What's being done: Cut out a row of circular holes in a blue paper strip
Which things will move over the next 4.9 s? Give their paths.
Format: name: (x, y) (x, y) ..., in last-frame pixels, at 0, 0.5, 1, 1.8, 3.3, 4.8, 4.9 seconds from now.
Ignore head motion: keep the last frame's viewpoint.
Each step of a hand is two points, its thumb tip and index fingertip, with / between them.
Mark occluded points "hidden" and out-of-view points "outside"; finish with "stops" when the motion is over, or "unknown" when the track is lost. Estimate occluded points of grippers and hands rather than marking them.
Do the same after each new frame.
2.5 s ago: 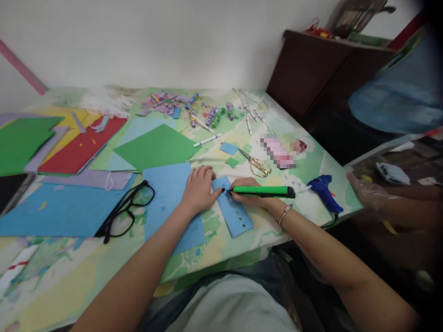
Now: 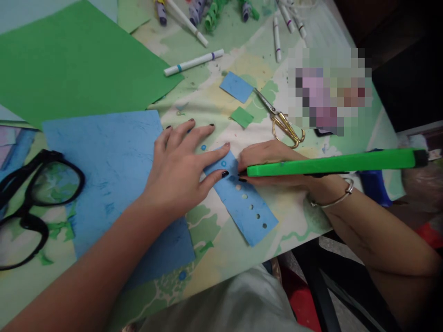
blue paper strip with holes: (239, 195) (239, 195) (239, 194) (238, 194) (239, 185) stops
green utility knife: (332, 164) (334, 158) (335, 153) (337, 168) (342, 203) (338, 179) (340, 181)
left hand: (222, 170)/(228, 149) (221, 170)/(228, 149) (221, 170)/(229, 150) (221, 170)/(228, 149) (224, 176)/(218, 164) (225, 175)/(232, 169) (225, 175)/(232, 169)

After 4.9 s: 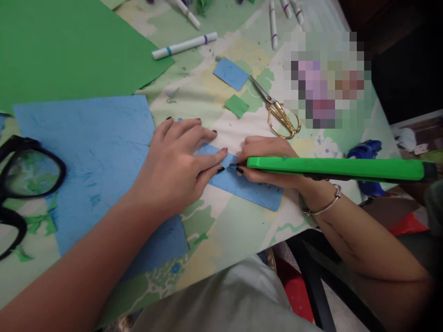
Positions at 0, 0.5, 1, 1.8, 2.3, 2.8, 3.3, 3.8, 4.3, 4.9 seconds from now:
green utility knife: (336, 168) (337, 170) (343, 174) (342, 178) (339, 183) (339, 191) (340, 192) (340, 199) (339, 190) (341, 191)
left hand: (219, 165)/(227, 159) (219, 165)/(226, 159) (219, 166)/(225, 159) (229, 185)/(221, 164) (229, 185)/(222, 163) (227, 184)/(220, 163) (227, 185)/(220, 163) (228, 189)/(219, 167) (224, 185)/(221, 173) (224, 185)/(219, 172)
right hand: (239, 170)/(246, 174) (242, 170)/(244, 174) (242, 170)/(247, 176) (240, 172)/(250, 182) (242, 171)/(248, 181) (242, 174)/(250, 182) (241, 174)/(249, 182) (242, 176)/(259, 186) (242, 172)/(254, 180) (244, 172)/(257, 182)

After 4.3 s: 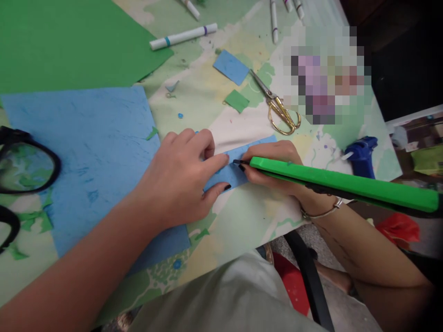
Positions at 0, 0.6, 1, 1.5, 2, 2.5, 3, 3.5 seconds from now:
green utility knife: (341, 184) (343, 185) (339, 201) (340, 204) (341, 206) (320, 216) (311, 228) (322, 213)
left hand: (226, 181)/(222, 169) (226, 180)/(220, 168) (230, 185)/(221, 163) (227, 185)/(221, 167) (227, 186)/(218, 171) (234, 193)/(218, 179) (234, 188)/(213, 163) (241, 209)/(221, 186)
right hand: (244, 167)/(256, 176) (245, 168)/(258, 178) (243, 173)/(255, 182) (244, 170)/(262, 182) (245, 171)/(263, 183) (246, 175)/(254, 186) (245, 177)/(250, 186) (247, 177)/(267, 187)

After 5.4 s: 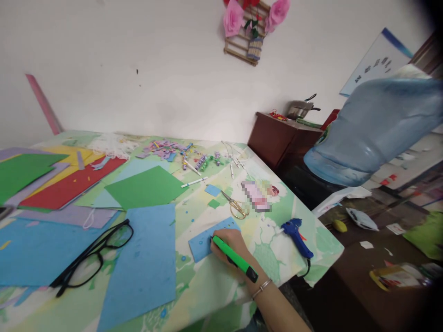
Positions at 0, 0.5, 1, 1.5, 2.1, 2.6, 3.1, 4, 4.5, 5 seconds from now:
blue paper strip with holes: (211, 239) (211, 239) (211, 239) (213, 235) (210, 233) (213, 234) (214, 236) (214, 234) (214, 229) (214, 230)
green utility knife: (234, 258) (234, 257) (238, 244) (243, 234) (232, 244) (230, 250) (228, 252) (229, 253) (229, 263) (237, 260)
right hand: (207, 245)/(211, 242) (215, 243)/(222, 247) (216, 241)/(224, 245) (217, 237)/(227, 240) (214, 236)/(214, 241) (215, 240)/(214, 242) (216, 241)/(214, 243) (215, 240)/(214, 243) (214, 240)/(215, 250) (216, 238)/(218, 249)

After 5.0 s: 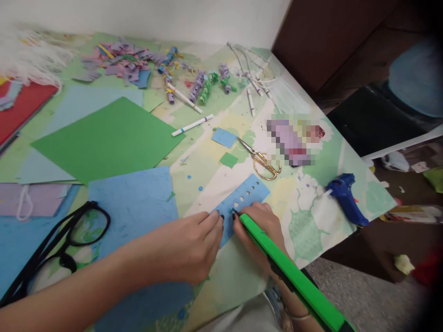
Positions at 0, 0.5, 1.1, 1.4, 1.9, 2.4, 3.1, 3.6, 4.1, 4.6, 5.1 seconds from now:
blue paper strip with holes: (236, 205) (233, 204) (232, 203) (233, 203) (233, 203) (235, 211) (220, 161) (217, 150) (218, 157) (223, 150) (223, 143)
green utility knife: (291, 272) (302, 250) (295, 248) (296, 249) (304, 247) (297, 233) (304, 212) stops
left hand: (214, 247)/(224, 232) (237, 261)/(243, 241) (227, 255)/(239, 235) (226, 253)/(238, 234) (229, 241)/(239, 230) (232, 205)/(234, 168) (212, 140)/(207, 139) (223, 160)/(222, 153) (218, 166)/(221, 160) (221, 160)/(226, 157) (223, 153)/(221, 150)
right hand: (239, 215)/(245, 231) (240, 214)/(247, 226) (240, 213)/(244, 223) (241, 213)/(244, 223) (245, 212)/(253, 225) (272, 185)/(271, 195) (231, 171)/(230, 165) (222, 153)/(220, 156) (225, 165)/(223, 173) (226, 160)/(221, 165) (240, 144)/(232, 165)

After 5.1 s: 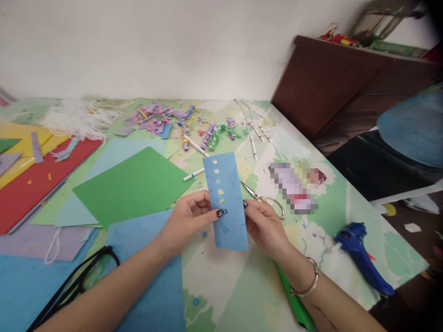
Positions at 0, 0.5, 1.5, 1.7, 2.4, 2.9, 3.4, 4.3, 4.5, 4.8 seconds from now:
blue paper strip with holes: (226, 201) (232, 208) (224, 207) (222, 219) stops
green utility knife: (294, 302) (294, 302) (294, 302) (290, 283) (295, 307) (275, 240) (272, 233) (267, 246) stops
left hand: (226, 212)/(225, 206) (230, 218)/(227, 212) (226, 214)/(222, 206) (226, 232)/(222, 214) (218, 258)/(228, 251) (229, 282)/(232, 263) (227, 287)/(234, 269) (226, 285)/(235, 264) stops
right hand: (241, 204)/(234, 220) (230, 221)/(223, 214) (276, 210)/(265, 206) (293, 246)/(269, 238) (286, 248)/(277, 242) (248, 224)/(239, 215) (235, 234)/(232, 231) (235, 236)/(228, 238) stops

